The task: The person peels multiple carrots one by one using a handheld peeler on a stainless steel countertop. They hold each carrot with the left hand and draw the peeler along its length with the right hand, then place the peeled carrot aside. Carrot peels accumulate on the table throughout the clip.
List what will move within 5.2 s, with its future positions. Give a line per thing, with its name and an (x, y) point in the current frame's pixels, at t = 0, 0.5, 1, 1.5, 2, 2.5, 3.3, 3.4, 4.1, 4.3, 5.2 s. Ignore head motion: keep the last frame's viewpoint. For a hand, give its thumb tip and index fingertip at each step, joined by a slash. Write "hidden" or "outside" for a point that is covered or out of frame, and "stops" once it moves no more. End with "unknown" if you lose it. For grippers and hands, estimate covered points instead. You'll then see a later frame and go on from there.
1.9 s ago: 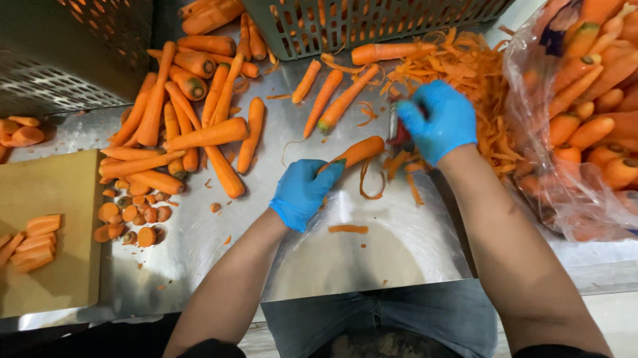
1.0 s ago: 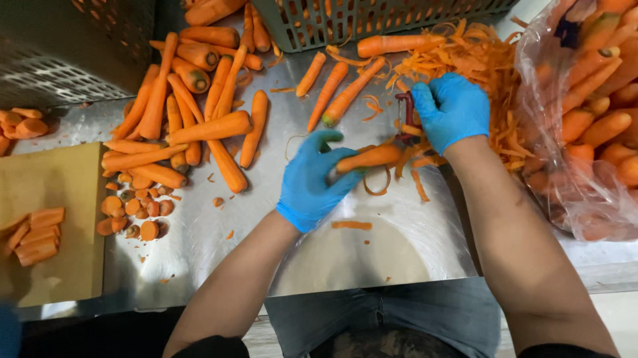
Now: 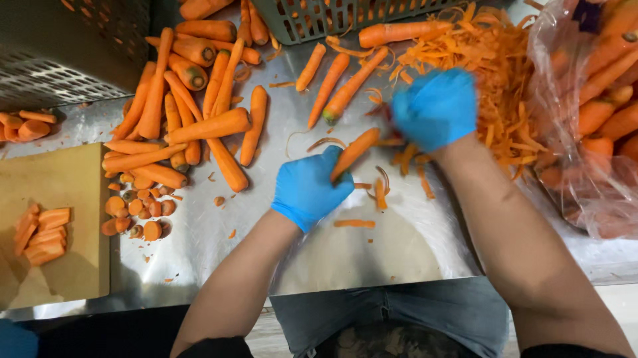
medium carrot: (354, 154) (348, 150) (347, 152) (345, 148) (348, 150) (351, 151) (348, 151) (348, 144) (196, 78) (170, 103) (170, 103)
slender tapered carrot: (328, 87) (328, 87) (328, 87) (328, 87) (328, 87) (328, 87) (328, 87) (328, 87) (328, 87) (328, 87) (297, 108)
red handheld peeler: (390, 121) (419, 102) (404, 102) (397, 107) (410, 99) (437, 93) (399, 115) (430, 96) (400, 125) (389, 133) (398, 125)
left hand: (349, 178)/(341, 162) (346, 169)/(339, 147) (345, 169)/(338, 153) (340, 162)/(334, 152) (343, 160)/(337, 162) (346, 162)/(345, 164) (346, 170)/(340, 150) (342, 164)/(339, 145) (223, 111)/(180, 70) (273, 126)/(244, 86) (287, 137)/(278, 140)
right hand: (400, 106)/(414, 115) (419, 80)/(433, 95) (413, 81)/(429, 91) (403, 80)/(424, 95) (409, 76)/(426, 89) (441, 58)/(445, 79) (406, 96)/(418, 110) (442, 66)/(454, 88) (416, 90)/(422, 111) (397, 99)/(410, 115) (411, 89)/(417, 113)

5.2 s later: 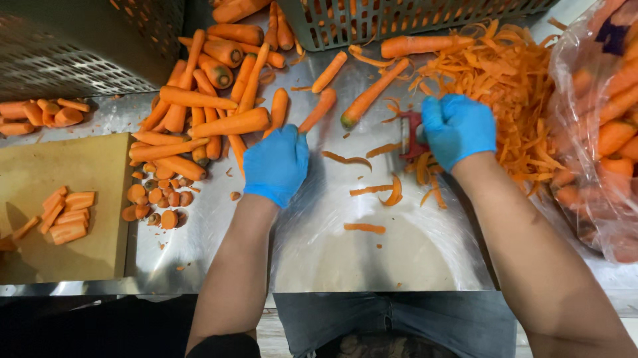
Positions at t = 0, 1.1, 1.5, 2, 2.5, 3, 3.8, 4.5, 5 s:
slender tapered carrot: (316, 113) (381, 154) (379, 155) (375, 151) (379, 152) (379, 153) (377, 151) (375, 150) (375, 144)
red handheld peeler: (415, 135) (423, 133) (439, 118) (408, 131) (410, 137) (412, 137) (445, 134) (445, 134) (417, 128)
left hand: (305, 141)/(295, 143) (359, 176)/(349, 174) (360, 174)/(347, 178) (358, 169)/(348, 177) (367, 178)/(350, 179) (364, 170)/(350, 186) (351, 168)/(341, 177) (362, 171)/(349, 181) (361, 167)/(349, 163)
right hand: (430, 102)/(434, 126) (434, 102)/(446, 117) (437, 99)/(452, 107) (419, 103)/(435, 118) (423, 106)/(436, 119) (422, 101)/(432, 116) (364, 146)/(372, 148) (342, 182)/(342, 166) (406, 138)/(410, 116)

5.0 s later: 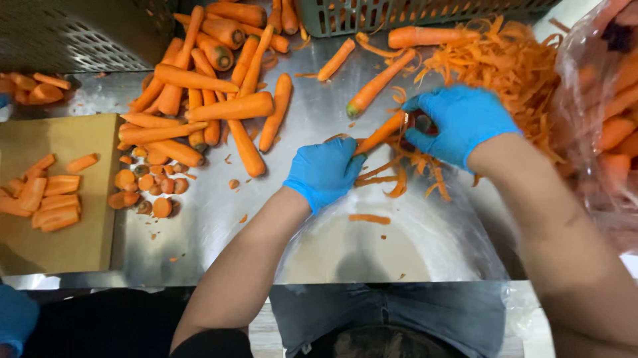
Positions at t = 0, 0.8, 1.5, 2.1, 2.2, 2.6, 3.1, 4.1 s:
slender tapered carrot: (378, 136) (379, 138) (371, 132) (374, 140) (374, 141) (379, 142) (350, 139) (366, 149)
red handheld peeler: (418, 122) (416, 127) (435, 105) (438, 104) (408, 129) (420, 123) (383, 152) (394, 142)
left hand: (362, 160)/(350, 156) (360, 160)/(347, 173) (346, 140)/(341, 166) (354, 152)/(336, 179) (356, 155)/(338, 181) (358, 160)/(341, 169) (367, 153)/(371, 140) (364, 157)/(359, 154)
right hand: (410, 131)/(414, 110) (432, 114)/(449, 117) (455, 82)/(466, 99) (454, 83)/(466, 101) (433, 107)/(443, 118) (436, 104)/(449, 116) (402, 126)/(411, 134) (416, 122)/(436, 133)

